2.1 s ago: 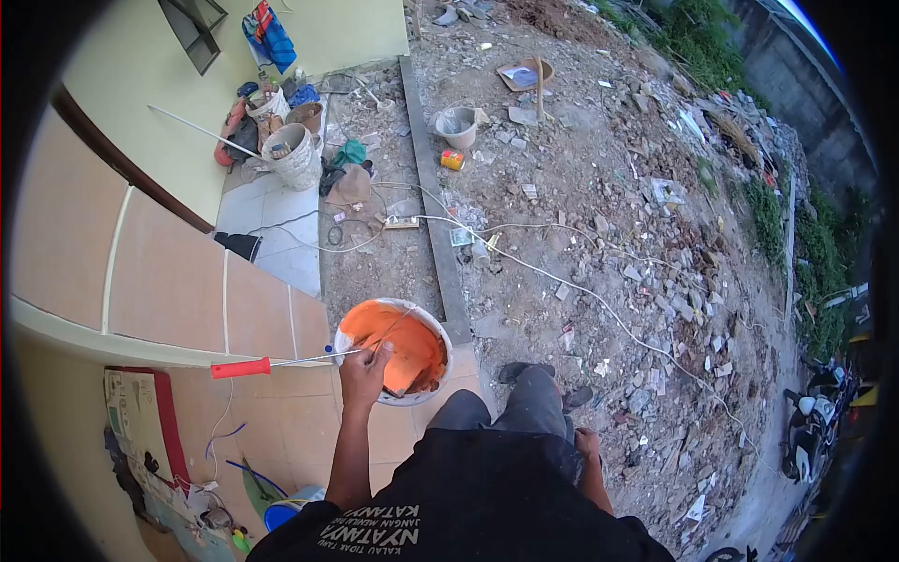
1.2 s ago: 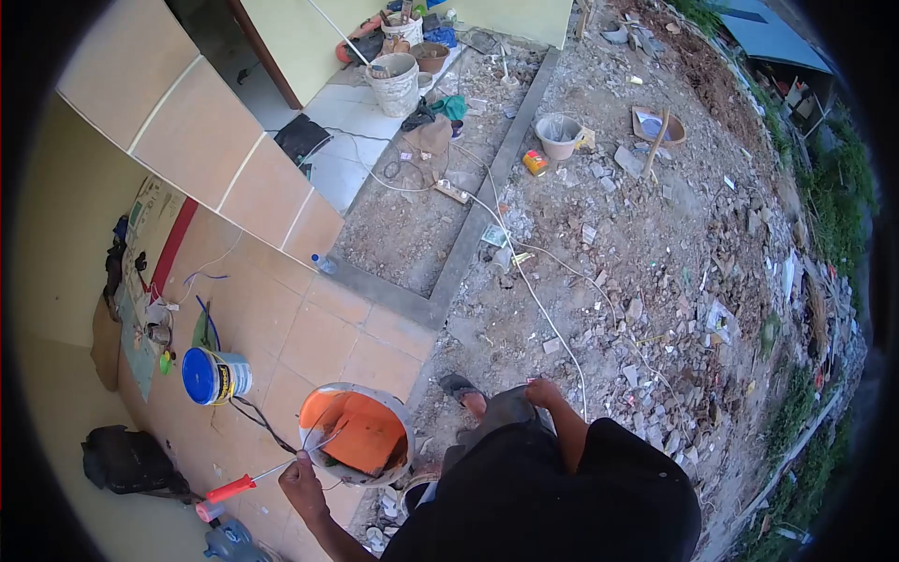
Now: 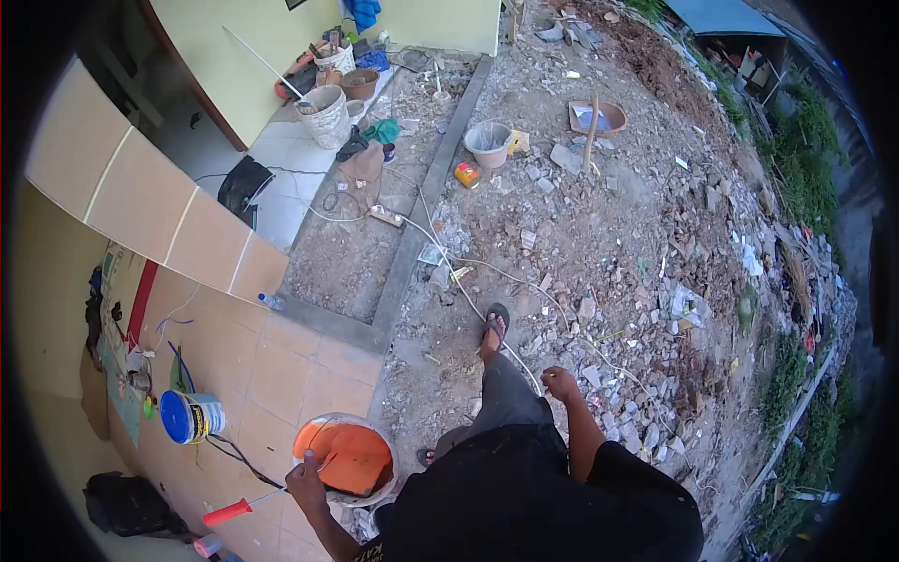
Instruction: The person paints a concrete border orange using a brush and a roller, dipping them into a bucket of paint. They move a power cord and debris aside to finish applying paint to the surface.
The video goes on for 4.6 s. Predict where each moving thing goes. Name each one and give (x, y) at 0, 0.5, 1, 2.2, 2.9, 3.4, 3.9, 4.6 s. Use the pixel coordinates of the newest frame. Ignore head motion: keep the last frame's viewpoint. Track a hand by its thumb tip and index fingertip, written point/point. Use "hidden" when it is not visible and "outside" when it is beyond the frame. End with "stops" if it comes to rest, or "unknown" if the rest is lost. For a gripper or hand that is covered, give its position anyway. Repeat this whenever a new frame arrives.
bucket of orange paint: (347, 459) (425, 209) (503, 72) (531, 59) (537, 95) (535, 86) stops
paint roller with red handle: (247, 506) (357, 123) (448, 23) (546, 33) (557, 64) stops
left hand: (306, 449)/(315, 478) (414, 162)/(406, 195) (510, 29)/(497, 42) (533, 45)/(531, 48) (484, 34)/(484, 39) (471, 37)/(472, 42) (444, 22)/(443, 26) (439, 33)/(439, 36)
right hand: (543, 376)/(544, 377) (609, 271)/(610, 275) (605, 126)/(607, 130) (532, 39)/(532, 40) (540, 73)/(541, 78) (531, 66)/(534, 72) (507, 58)/(514, 61) (464, 65)/(465, 71)

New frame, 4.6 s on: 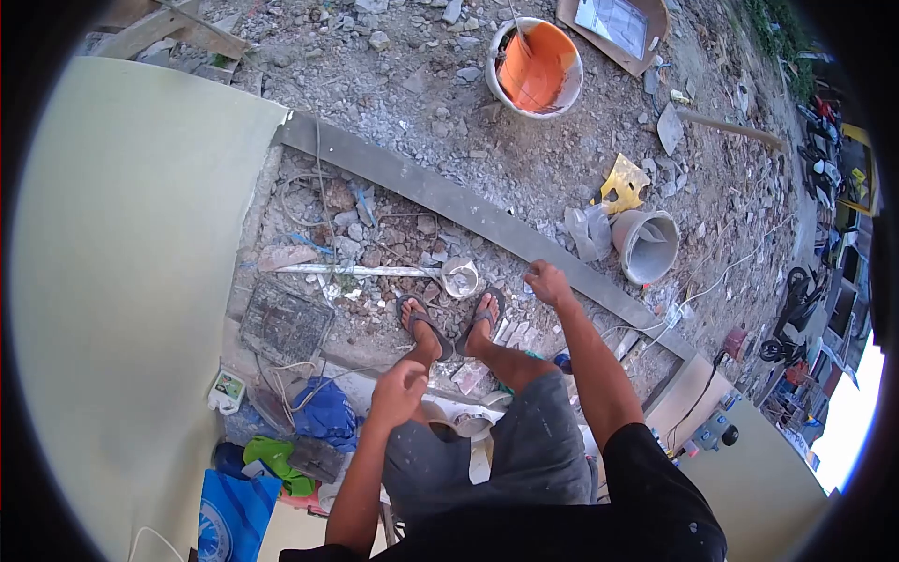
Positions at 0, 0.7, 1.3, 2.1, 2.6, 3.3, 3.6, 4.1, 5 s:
left hand: (424, 381)/(421, 372) (424, 168)/(396, 155) (463, 179)/(445, 163) (383, 169)/(363, 153) (404, 177)/(393, 154) (341, 117)/(318, 105) (330, 134)/(300, 144) (374, 157)/(348, 142) (435, 213)/(413, 184)
right hand: (524, 276)/(530, 268) (503, 242)/(516, 220) (561, 303)/(574, 298) (579, 259)/(583, 249) (437, 204)/(455, 185) (430, 201)/(446, 180) unknown

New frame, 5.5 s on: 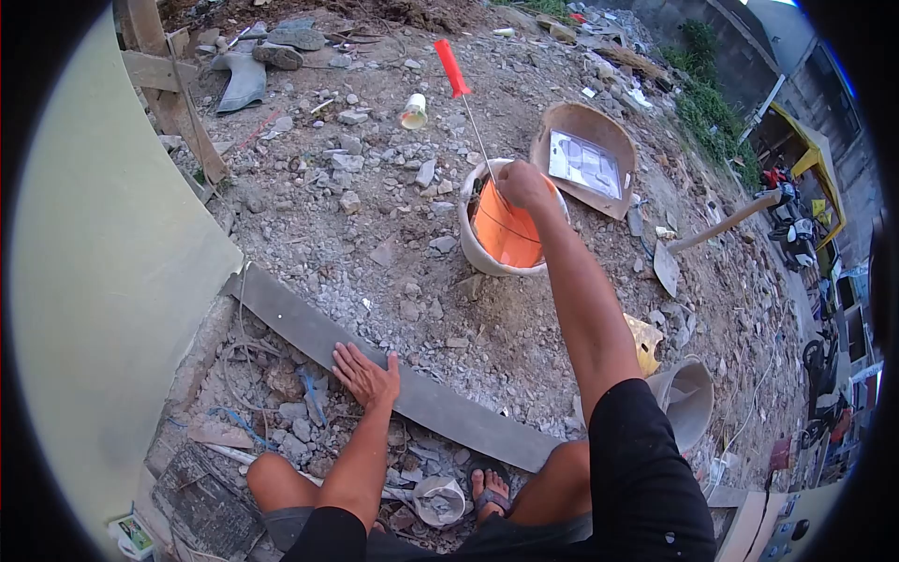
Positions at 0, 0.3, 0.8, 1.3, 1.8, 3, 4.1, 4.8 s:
paintbrush with green-tipped wooden handle: hidden hidden (492, 189) (530, 197) (538, 190) (576, 220) (589, 215) (387, 261)
gray power cord: (242, 295) (242, 295) (242, 295) (242, 295) (242, 295) (242, 295) hidden (242, 317)
right hand: (500, 186)/(500, 181) (482, 191)/(481, 185) (509, 188)/(511, 180) (552, 197)/(554, 189) (542, 173)/(549, 178) (604, 210)/(600, 208) (627, 228)/(620, 227) (435, 242)/(430, 233)

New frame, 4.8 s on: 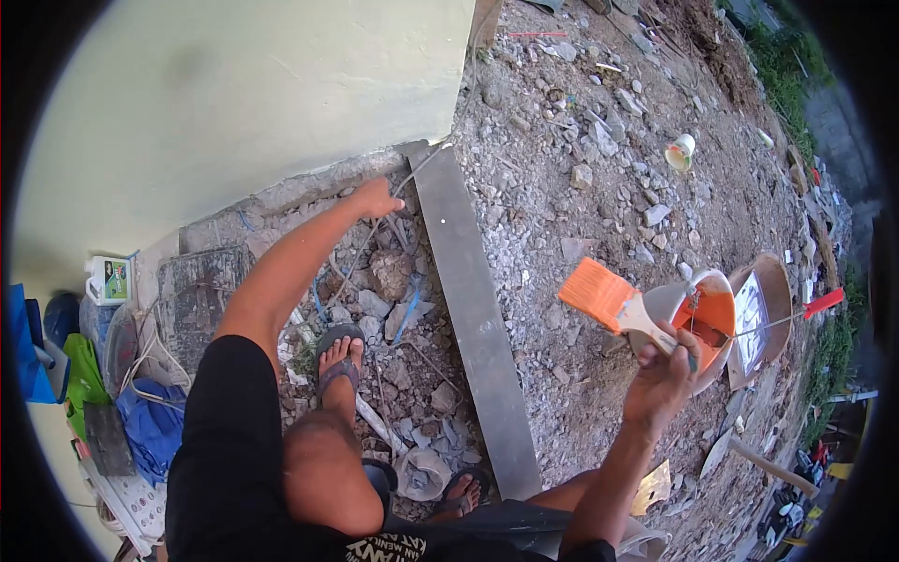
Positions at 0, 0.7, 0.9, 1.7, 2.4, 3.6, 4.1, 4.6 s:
paintbrush with green-tipped wooden handle: (629, 312) (442, 162) (425, 153) (425, 152) (433, 151) (436, 162) (504, 170) (504, 150)
gray power cord: (402, 187) (341, 126) (331, 128) (342, 135) (339, 136) (338, 139) (374, 106) (381, 94)
left hand: (392, 200)/(382, 188) (338, 134)/(336, 141) (330, 137)/(329, 145) (341, 147)/(338, 155) (339, 147)/(335, 155) (337, 150)/(334, 158) (316, 111)/(316, 107) (330, 54)/(323, 48)
right hand: (684, 348)/(683, 331) (450, 176)/(454, 170) (429, 164)/(433, 159) (433, 166)/(434, 158) (439, 165)/(441, 158) (445, 164)/(447, 159) (522, 170)/(517, 169) (520, 142)/(512, 152)

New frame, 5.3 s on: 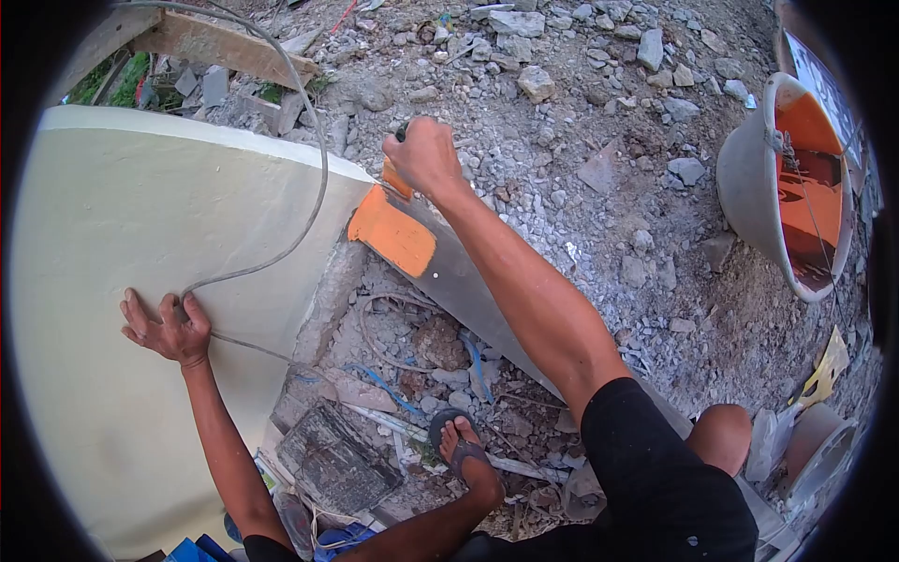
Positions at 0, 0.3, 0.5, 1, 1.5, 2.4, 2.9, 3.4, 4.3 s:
paintbrush with green-tipped wooden handle: (398, 166) (391, 163) (392, 171) (427, 181) (456, 197) (550, 254) (465, 197) (587, 311) hidden
right hand: (388, 144)/(407, 152) (377, 133)/(400, 143) (381, 146)/(402, 149) (430, 162)/(442, 178) (450, 163)/(468, 179) (542, 216)/(558, 235) (478, 160)/(482, 185) (580, 258)/(597, 275) (330, 339)/(328, 341)

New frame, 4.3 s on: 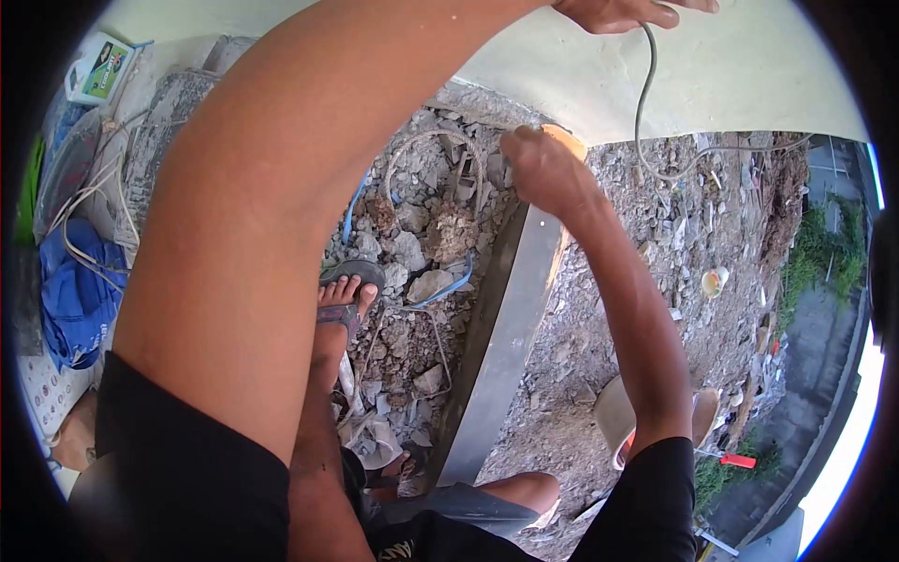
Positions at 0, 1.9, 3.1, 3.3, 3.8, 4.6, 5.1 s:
paintbrush with green-tipped wooden handle: hidden hidden (546, 361) (607, 415) (674, 513) (654, 501) (660, 477)
gray power cord: (648, 77) hidden (528, 149) (554, 167) (572, 183) stops

